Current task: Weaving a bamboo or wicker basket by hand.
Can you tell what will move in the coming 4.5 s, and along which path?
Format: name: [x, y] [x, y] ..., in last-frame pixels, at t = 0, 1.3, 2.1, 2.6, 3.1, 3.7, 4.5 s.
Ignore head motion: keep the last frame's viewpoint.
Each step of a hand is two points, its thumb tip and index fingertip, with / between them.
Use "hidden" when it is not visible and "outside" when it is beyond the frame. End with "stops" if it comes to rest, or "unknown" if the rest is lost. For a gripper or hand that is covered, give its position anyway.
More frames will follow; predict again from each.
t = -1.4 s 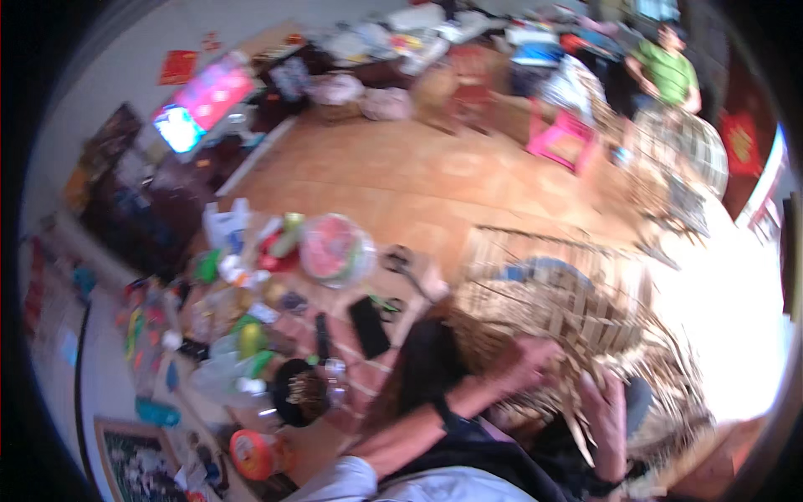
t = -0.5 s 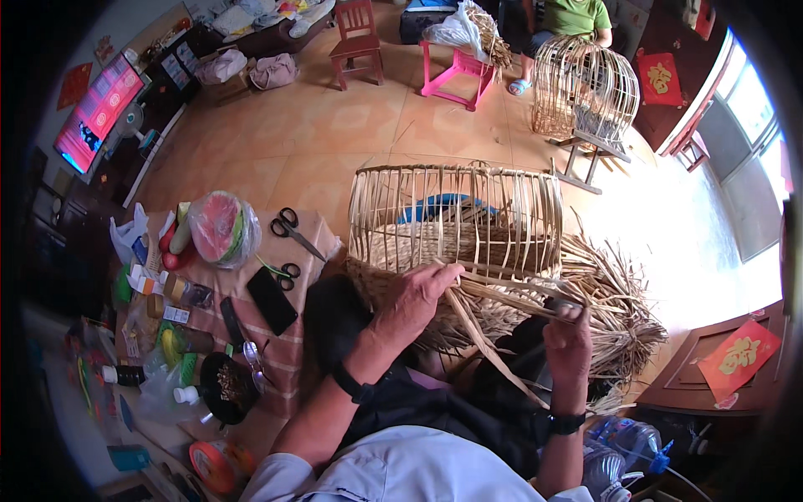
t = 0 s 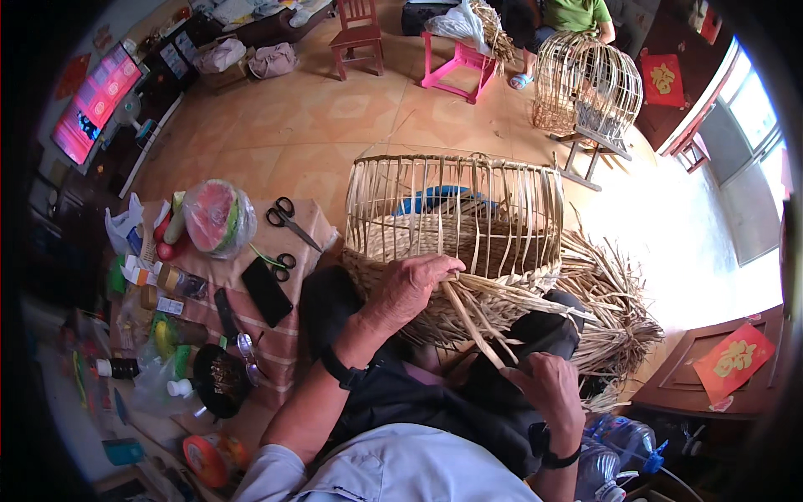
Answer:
left hand: [442, 274]/[459, 265] [460, 284]/[458, 271] [474, 299]/[467, 259] [470, 294]/[468, 289] [479, 290]/[481, 277] [479, 295]/[479, 282] [457, 278]/[471, 268]
right hand: [517, 365]/[530, 358] [550, 323]/[543, 318] [474, 253]/[474, 247] [467, 261]/[471, 256] [511, 280]/[517, 265] [494, 291]/[505, 281] [542, 289]/[524, 298]

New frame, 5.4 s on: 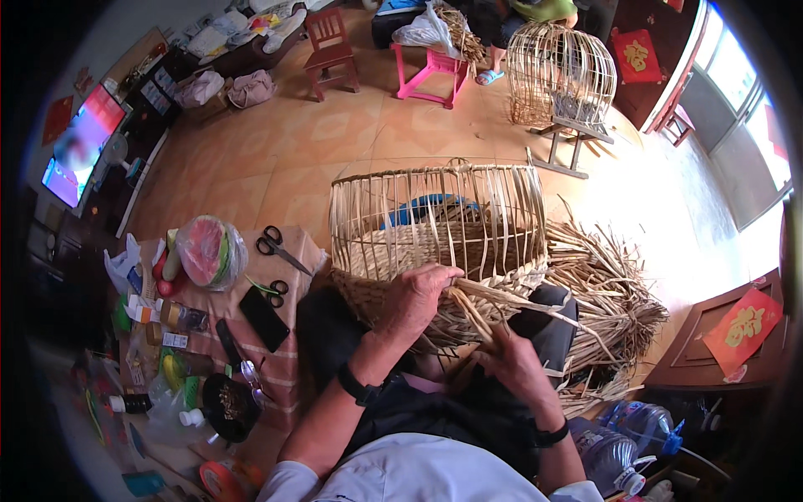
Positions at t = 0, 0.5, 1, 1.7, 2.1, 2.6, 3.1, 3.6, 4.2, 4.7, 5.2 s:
left hand: [444, 286]/[456, 264] [462, 293]/[460, 279] [469, 293]/[459, 262] [470, 296]/[472, 273] [478, 308]/[472, 273] [480, 308]/[473, 269] [480, 286]/[467, 286] [462, 288]/[460, 286] [460, 308]/[471, 276] [477, 289]/[472, 280] [481, 295]/[479, 264]
right hand: [480, 354]/[485, 341] [609, 324]/[589, 318] [489, 223]/[485, 236] [477, 276]/[475, 268] [480, 267]/[477, 254] [522, 276]/[526, 279] [555, 270]/[548, 267] [632, 310]/[621, 297] [469, 329]/[478, 311] [642, 278]/[620, 268] [505, 240]/[501, 246]

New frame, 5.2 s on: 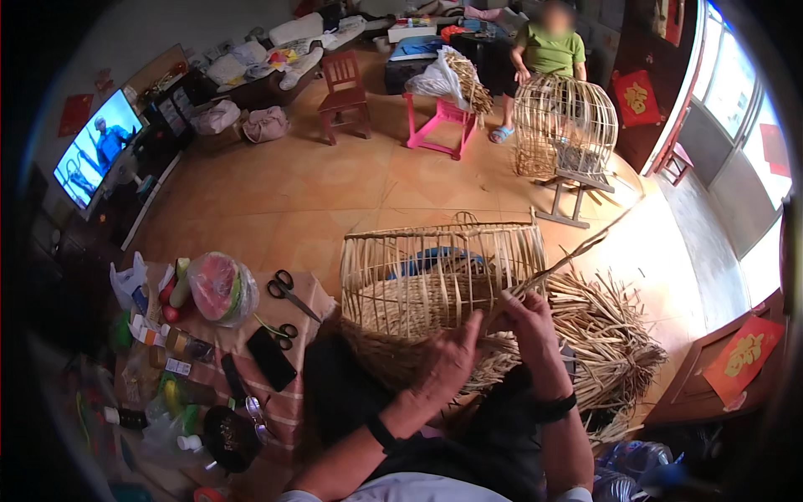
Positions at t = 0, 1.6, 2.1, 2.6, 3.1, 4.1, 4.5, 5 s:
tied bundle of dried reeds: [615, 354] [615, 354] [615, 354] [615, 354] [615, 354] [615, 354] [615, 354] [631, 349]
left hand: [480, 348]/[480, 320] [491, 342]/[485, 335] [490, 331]/[478, 333] [469, 340]/[456, 337] [441, 337]/[435, 336] [398, 329]/[401, 315] [388, 329]/[387, 315] [379, 332]/[376, 325]
right hand: [505, 297]/[501, 302] [511, 350]/[512, 336] [524, 311]/[528, 305] [517, 315]/[513, 321] [514, 315]/[516, 309] [630, 386]/[623, 388] [560, 425]/[557, 426] [577, 384]/[585, 396]

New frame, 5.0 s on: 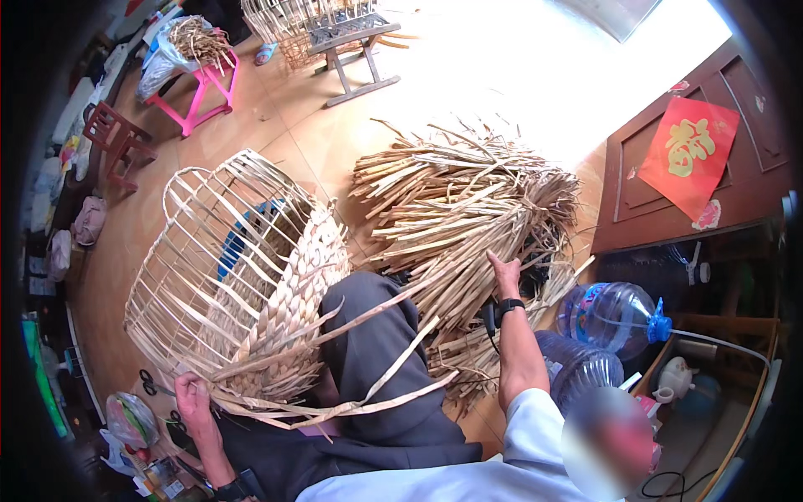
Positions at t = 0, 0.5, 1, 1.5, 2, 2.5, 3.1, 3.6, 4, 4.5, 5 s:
partly woven wicker basket: [236, 279] [238, 278] [239, 282] [242, 281] [238, 284] [237, 281] [233, 300] stops
tied bundle of dried reeds: [487, 241] [472, 209] [442, 202] stops
single dried reed strip: hidden hidden hidden [486, 272] [473, 301] [499, 265] [460, 277] [400, 294] [320, 315] [312, 364] [307, 389]
left hand: [200, 383]/[196, 376] [197, 388]/[191, 381] [196, 389]/[192, 383] [194, 391]/[189, 386] [192, 395]/[188, 387] [202, 394]/[198, 381] [231, 360]/[221, 344] [374, 441]/[346, 385] [365, 408]/[351, 365] [261, 396]/[290, 397] [179, 398]/[198, 400]
right hand: [487, 254]/[508, 259] [465, 224]/[471, 221] [493, 245]/[504, 245] [474, 268]/[477, 273] [466, 322]/[471, 325] [468, 307]/[466, 303] [511, 280]/[506, 265] [439, 340]/[438, 298] [385, 353]/[389, 356] [351, 391]/[346, 389] [481, 328]/[478, 335]

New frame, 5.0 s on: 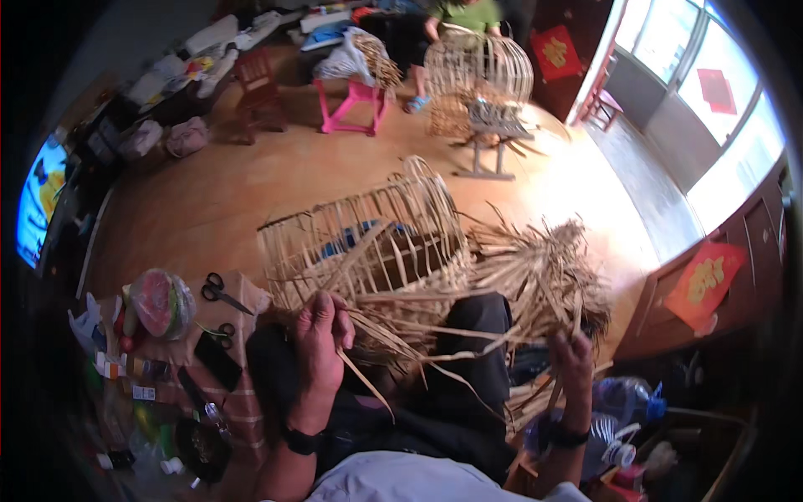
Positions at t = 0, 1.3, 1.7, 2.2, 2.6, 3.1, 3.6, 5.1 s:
single dried reed strip: [452, 331] [441, 350] [532, 285] [383, 296] [374, 295] [367, 287] [374, 301] hidden
left hand: [323, 296]/[340, 307] [438, 367]/[435, 362] [355, 323]/[354, 314] [350, 303]/[348, 293] [355, 302]/[349, 277] [347, 302]/[349, 282] [347, 310]/[354, 299] [354, 304]/[358, 296]
right hand: [560, 333]/[556, 340] [474, 332]/[457, 325] [526, 297]/[513, 295] [387, 302]/[398, 299] [381, 298]/[393, 298] [370, 290]/[381, 288] [387, 303]/[398, 305] [404, 352]/[411, 338]

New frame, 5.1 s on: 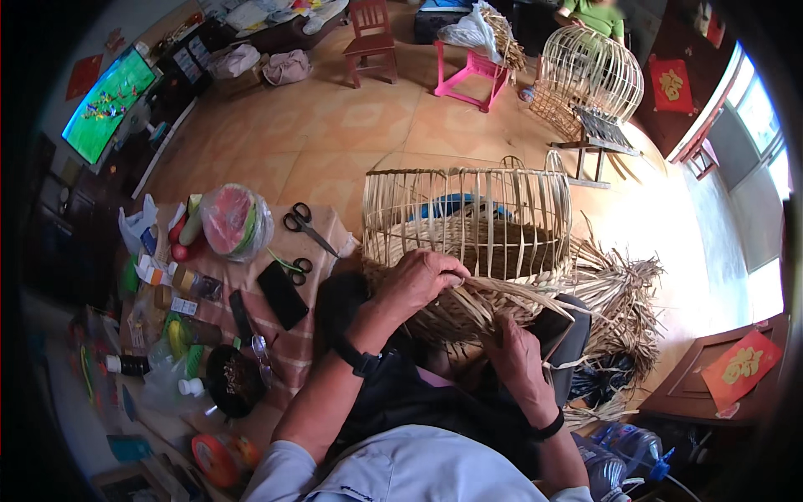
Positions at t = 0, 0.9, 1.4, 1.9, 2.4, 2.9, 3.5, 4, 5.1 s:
partly woven wicker basket: [465, 251] [464, 249] [459, 248] [464, 235] [461, 237] [462, 241] [457, 246] [469, 246] [468, 251]
left hand: [457, 279]/[463, 272] [466, 287]/[464, 277] [460, 287]/[460, 277] [481, 300]/[474, 268] [486, 312]/[475, 270] [477, 312]/[475, 266] [460, 314]/[464, 280] [462, 290]/[481, 276] [471, 280]/[474, 271]
right hand: [486, 340]/[498, 328] [521, 330]/[510, 324] [453, 271]/[461, 271] [492, 253]/[489, 245] [482, 261]/[486, 264] [494, 281]/[502, 262] [507, 295]/[509, 282] [544, 286]/[528, 297] [481, 333]/[492, 331]

